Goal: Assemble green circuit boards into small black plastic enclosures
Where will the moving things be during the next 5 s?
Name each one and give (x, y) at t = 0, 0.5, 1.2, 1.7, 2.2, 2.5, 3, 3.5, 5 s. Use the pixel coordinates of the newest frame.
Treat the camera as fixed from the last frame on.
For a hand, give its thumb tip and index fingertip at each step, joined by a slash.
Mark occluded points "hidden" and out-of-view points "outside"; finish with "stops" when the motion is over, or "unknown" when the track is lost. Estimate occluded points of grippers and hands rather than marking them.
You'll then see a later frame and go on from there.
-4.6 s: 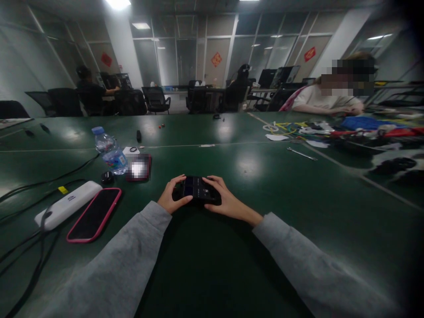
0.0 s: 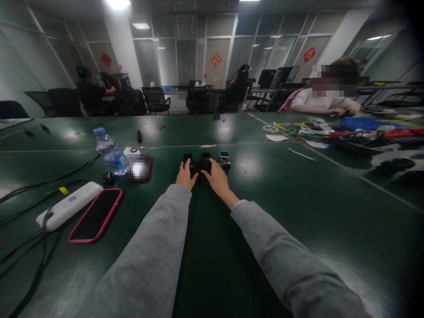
black plastic enclosure: (188, 163) (190, 156) (174, 164) stops
left hand: (197, 174)/(189, 159) (198, 169)/(189, 153) (180, 173)/(173, 160) (188, 175)/(189, 169) (189, 175)/(191, 167) (179, 168)/(182, 162) (176, 167)/(180, 165) (174, 165)/(178, 162) (164, 174)/(166, 167)
right hand: (205, 169)/(211, 158) (205, 171)/(210, 159) (205, 170)/(210, 159) (205, 170)/(210, 159) (205, 170)/(209, 159) (212, 162)/(216, 155) (224, 164)/(227, 158) stops

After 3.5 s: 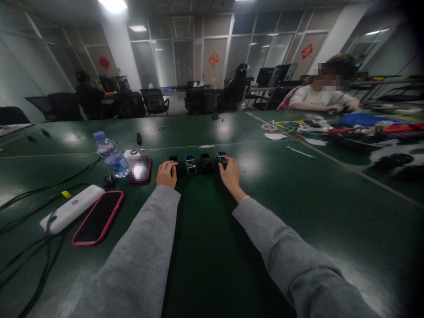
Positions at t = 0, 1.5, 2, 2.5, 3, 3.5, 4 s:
left hand: (174, 167)/(177, 164) (164, 176)/(166, 168) stops

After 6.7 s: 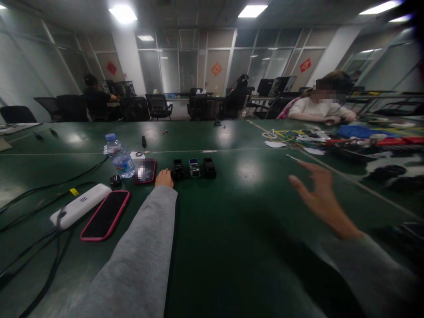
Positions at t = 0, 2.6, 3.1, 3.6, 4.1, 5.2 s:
black plastic enclosure: (209, 168) (302, 209) (195, 197) (189, 199) stops
right hand: (292, 181)/(298, 164) (299, 217)/(300, 204) (196, 209)/(198, 192) (200, 205)/(192, 196) (207, 190)/(204, 181) (195, 182)/(196, 169)

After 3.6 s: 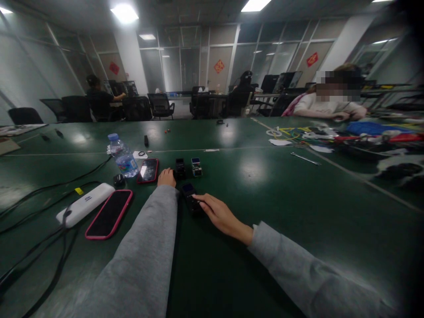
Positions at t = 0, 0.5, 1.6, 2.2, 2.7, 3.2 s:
right hand: (203, 204)/(194, 196) (210, 190)/(207, 180) (198, 181)/(198, 169) stops

